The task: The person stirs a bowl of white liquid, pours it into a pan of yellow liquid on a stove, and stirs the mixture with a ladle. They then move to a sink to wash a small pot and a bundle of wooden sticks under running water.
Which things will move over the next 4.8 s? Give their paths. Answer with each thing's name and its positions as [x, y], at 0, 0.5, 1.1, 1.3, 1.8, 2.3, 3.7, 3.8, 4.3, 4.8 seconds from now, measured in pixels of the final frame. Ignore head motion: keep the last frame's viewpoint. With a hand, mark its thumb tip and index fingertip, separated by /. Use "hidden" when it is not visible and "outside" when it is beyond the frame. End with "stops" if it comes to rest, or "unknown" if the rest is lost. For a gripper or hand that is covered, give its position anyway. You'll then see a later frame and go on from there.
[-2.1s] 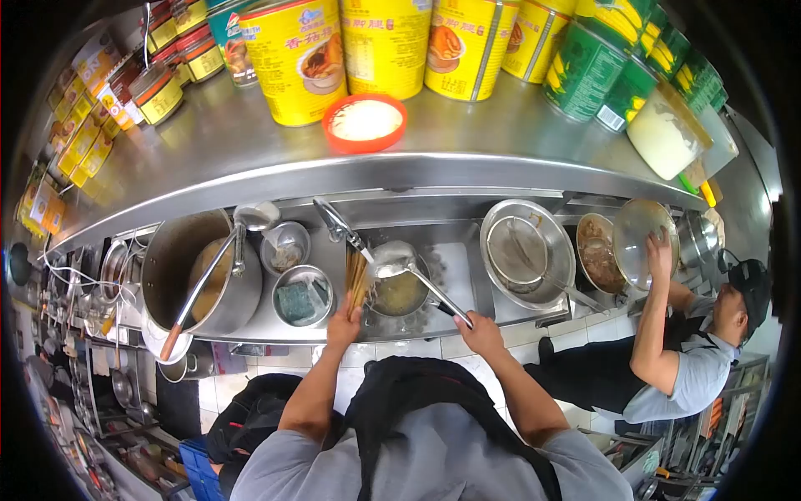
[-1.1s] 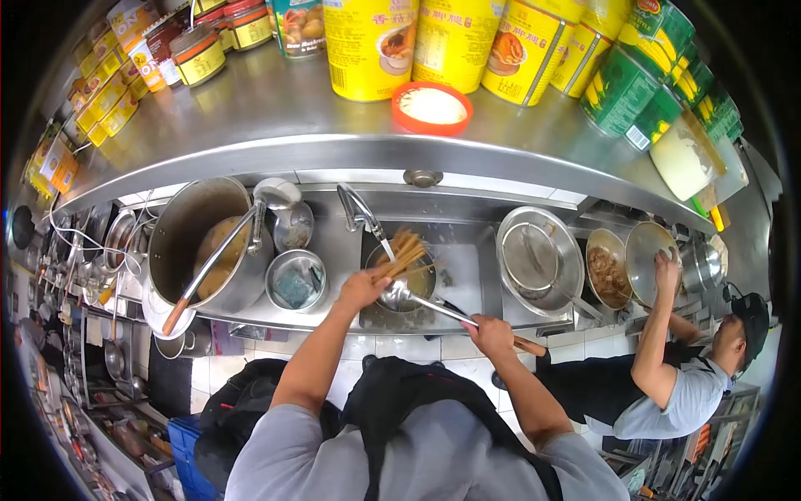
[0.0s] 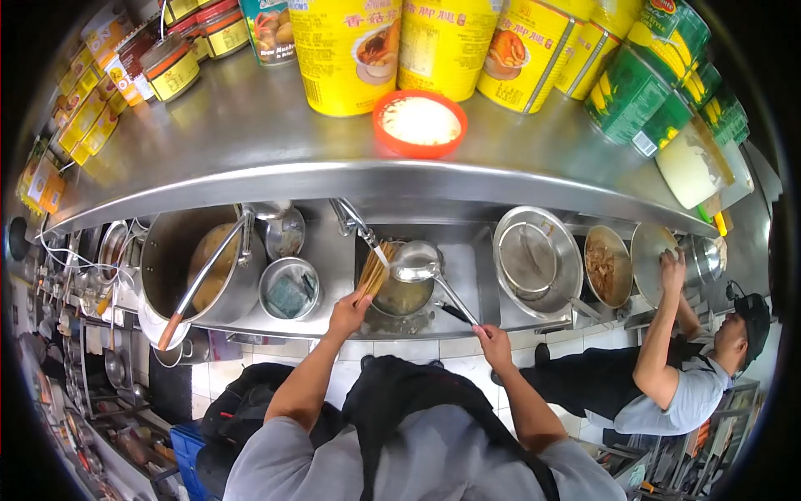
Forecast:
bamboo stick wok brush: [372, 274] [372, 289] [384, 276] [368, 275] [374, 283] [380, 271] [384, 272] [402, 285] [402, 280] [396, 279]
steel ladle with wooden handle: [454, 298] [453, 292] [458, 299] [448, 298] [458, 299] [454, 307] [437, 310] [439, 314] [440, 323] [446, 318]
left hand: [376, 300]/[370, 289] [373, 317]/[368, 303] [377, 311]/[375, 292] [373, 303]/[369, 288] [375, 312]/[371, 297] [374, 303]/[371, 286] [378, 305]/[374, 288] [388, 314]/[386, 297] [389, 309]/[390, 292] [389, 310]/[398, 295]
right hand: [476, 327]/[480, 330] [477, 323]/[482, 332] [478, 326]/[485, 338] [473, 332]/[478, 344] [476, 331]/[479, 346] [474, 333]/[483, 338] [455, 329]/[468, 332] [449, 327]/[462, 330] [455, 331]/[454, 344] [457, 323]/[458, 334]

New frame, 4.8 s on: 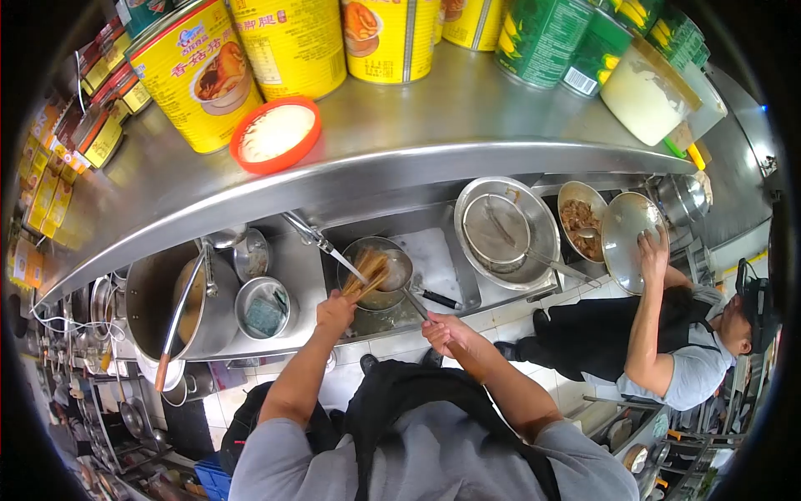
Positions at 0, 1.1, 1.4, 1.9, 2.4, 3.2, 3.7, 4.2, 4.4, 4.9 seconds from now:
bamboo stick wok brush: [363, 278] [371, 264] [371, 271] [357, 268] [328, 300] [318, 285] [335, 286] [337, 317] [322, 316] [392, 280]
steel ladle with wooden handle: [419, 308] [519, 262] [517, 278] stops
small steel pot with black handle: [376, 273] [376, 273] [376, 273] [379, 276] [359, 259] [377, 264] [382, 269] [372, 266] [374, 266] [374, 272]
left hand: [362, 310]/[368, 294] [368, 298]/[358, 265] [363, 298]/[355, 260] [362, 289]/[356, 276] [333, 330]/[315, 312] [328, 317]/[318, 308] [343, 306]/[341, 305] [349, 354]/[324, 332] [332, 350]/[307, 329] [382, 304]/[386, 283]
right hand: [430, 311]/[432, 322] [534, 287]/[530, 296] [527, 307]/[521, 302] [433, 292]/[436, 288] [369, 274]/[370, 276] [383, 311]/[389, 313] [432, 304]/[432, 293] [441, 305]/[437, 293] [442, 320]/[441, 308] [422, 345]/[425, 342]

